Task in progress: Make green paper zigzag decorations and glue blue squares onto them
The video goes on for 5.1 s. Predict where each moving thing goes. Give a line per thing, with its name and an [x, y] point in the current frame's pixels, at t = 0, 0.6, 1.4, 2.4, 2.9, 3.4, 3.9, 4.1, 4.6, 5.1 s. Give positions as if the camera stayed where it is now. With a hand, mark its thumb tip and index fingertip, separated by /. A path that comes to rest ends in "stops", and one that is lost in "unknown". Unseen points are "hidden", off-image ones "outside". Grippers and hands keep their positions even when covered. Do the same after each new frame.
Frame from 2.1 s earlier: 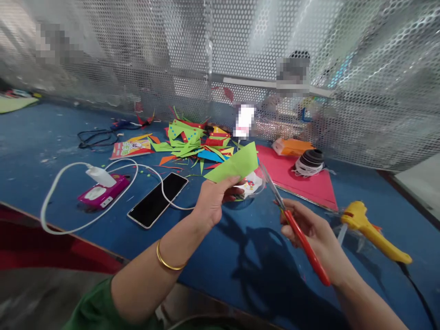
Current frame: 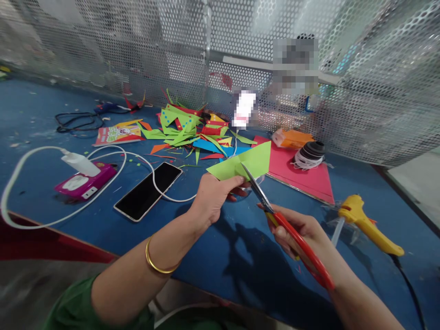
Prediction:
folded green paper: [245, 164] [245, 163] [254, 160] [246, 168] [248, 170] [247, 171] [247, 171] [247, 171] [248, 172] [249, 175]
scissors with red and yellow handles: [278, 218] [276, 218] [289, 214] [286, 220] [285, 222] stops
left hand: [246, 179]/[248, 179] [246, 177]/[247, 180] [236, 159]/[237, 164] [242, 173]/[239, 175] [247, 178]/[241, 179] [243, 175]/[242, 177] [249, 177]/[241, 177] [247, 176]/[241, 177] [245, 177]/[242, 179] [245, 179]/[243, 180]
right hand: [269, 225]/[256, 205] [267, 223]/[255, 205] [280, 225]/[267, 202] [273, 235]/[266, 205] [272, 239]/[263, 209] [269, 232]/[259, 207] [269, 233]/[260, 208] [269, 233]/[260, 209] [281, 241]/[261, 211] [272, 238]/[257, 210]

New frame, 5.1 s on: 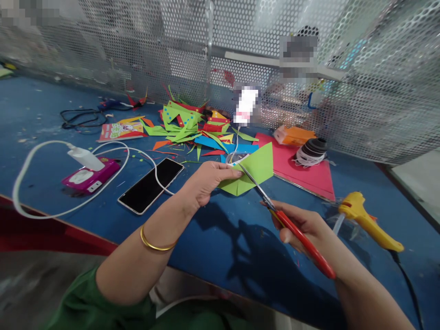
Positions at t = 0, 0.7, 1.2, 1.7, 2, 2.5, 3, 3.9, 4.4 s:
folded green paper: [250, 170] [250, 170] [250, 168] [243, 162] [236, 156] [245, 167] [259, 201] [242, 232] [243, 237]
scissors with red and yellow handles: [281, 216] [280, 216] [283, 215] [290, 215] [302, 206] [285, 187] [292, 187] stops
left hand: [245, 174]/[244, 175] [246, 174]/[244, 175] [245, 174]/[244, 175] [240, 166]/[237, 167] [234, 161]/[232, 160] [241, 173]/[238, 170] [259, 204]/[253, 204] [224, 229]/[229, 218] [237, 226]/[240, 229]
right hand: [270, 231]/[257, 205] [270, 229]/[258, 204] [291, 243]/[260, 204] [303, 253]/[269, 207] [290, 212]/[284, 193] [282, 188]/[292, 187] [271, 210]/[262, 200] [262, 241]/[253, 235] [264, 242]/[256, 238]

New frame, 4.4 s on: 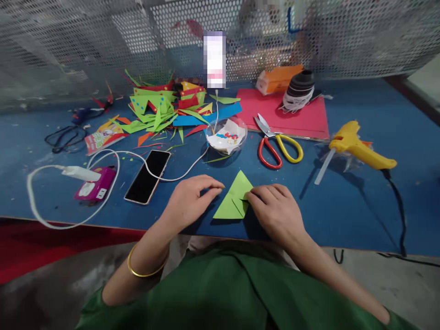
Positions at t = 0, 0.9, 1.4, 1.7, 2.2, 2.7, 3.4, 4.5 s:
folded green paper: [234, 199] [239, 194] [239, 193] [240, 193] [239, 193] [240, 193] [242, 190] [241, 189]
left hand: [223, 191]/[228, 193] [236, 196]/[236, 197] [237, 195]/[237, 197] [236, 194]/[237, 198] [238, 194]/[237, 198] [234, 191]/[236, 194] [243, 206]/[244, 196] [242, 211]/[244, 195]
right hand: [252, 198]/[246, 197] [252, 195]/[251, 195] [250, 193]/[250, 196] [258, 193]/[258, 192] [252, 192]/[252, 197] [251, 191]/[253, 197] [251, 190]/[254, 197] [248, 218]/[248, 196]

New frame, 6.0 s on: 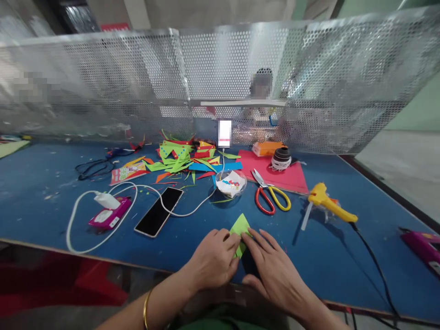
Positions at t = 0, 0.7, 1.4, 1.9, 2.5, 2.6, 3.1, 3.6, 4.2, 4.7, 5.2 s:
folded green paper: [240, 232] [244, 233] [243, 233] [243, 237] [244, 239] [242, 240] stops
left hand: [239, 257]/[242, 244] [242, 257]/[243, 243] [247, 259]/[242, 245] [234, 244]/[239, 246] [233, 244]/[239, 238] [233, 249]/[237, 244] [235, 250]/[236, 248] [234, 246]/[233, 249] [228, 244]/[227, 242] stops
right hand: [239, 274]/[239, 238] [244, 285]/[247, 239] [256, 239]/[251, 235] [253, 238]/[248, 237] [257, 258]/[253, 255] [255, 259]/[252, 256] [245, 263]/[249, 262] [243, 247]/[244, 247] [243, 241]/[243, 247] stops

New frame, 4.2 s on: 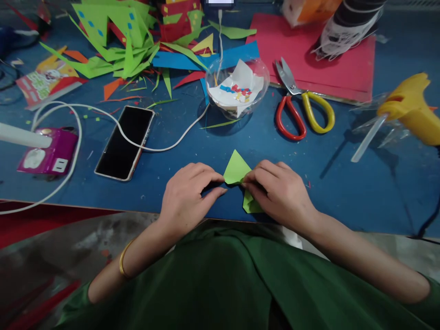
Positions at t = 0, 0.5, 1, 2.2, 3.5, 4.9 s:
folded green paper: [242, 180] [242, 180] [241, 179] [243, 178] [243, 177] [250, 184]
left hand: [226, 185]/[224, 182] [224, 181]/[227, 184] [226, 184]/[226, 183] [227, 178]/[224, 184] [237, 203]/[243, 182] [230, 206]/[248, 178]
right hand: [246, 179]/[246, 185] [245, 180]/[246, 184] [245, 180]/[246, 184] [248, 179]/[250, 183] [262, 197]/[246, 185] [276, 192]/[250, 178]

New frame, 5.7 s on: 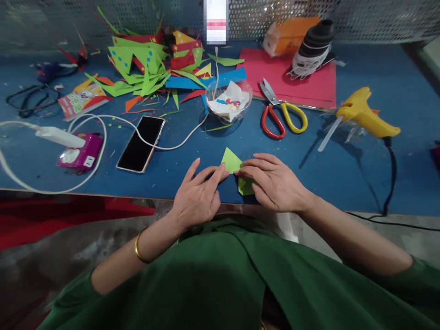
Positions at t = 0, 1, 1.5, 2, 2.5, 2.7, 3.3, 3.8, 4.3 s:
folded green paper: [238, 170] [239, 170] [238, 171] [240, 173] [244, 138] [256, 107] [264, 94] [267, 111] [268, 109]
yellow hot glue gun: [364, 113] [364, 113] [364, 113] [364, 113] [364, 113] [364, 113] [358, 108] [364, 103] [388, 64]
left hand: [217, 190]/[231, 162] [224, 195]/[233, 167] [224, 181]/[221, 157] [229, 171]/[224, 169] [233, 141]/[221, 128] [257, 125]/[245, 127] [261, 99]/[257, 99] [255, 112]/[256, 109] [254, 108]/[256, 106]
right hand: [253, 186]/[238, 175] [254, 186]/[237, 173] [256, 185]/[237, 173] [245, 170]/[242, 153] [255, 140]/[252, 132] [276, 115]/[272, 103] [363, 109]/[365, 97] [362, 116]/[367, 107] [356, 86]/[331, 86]

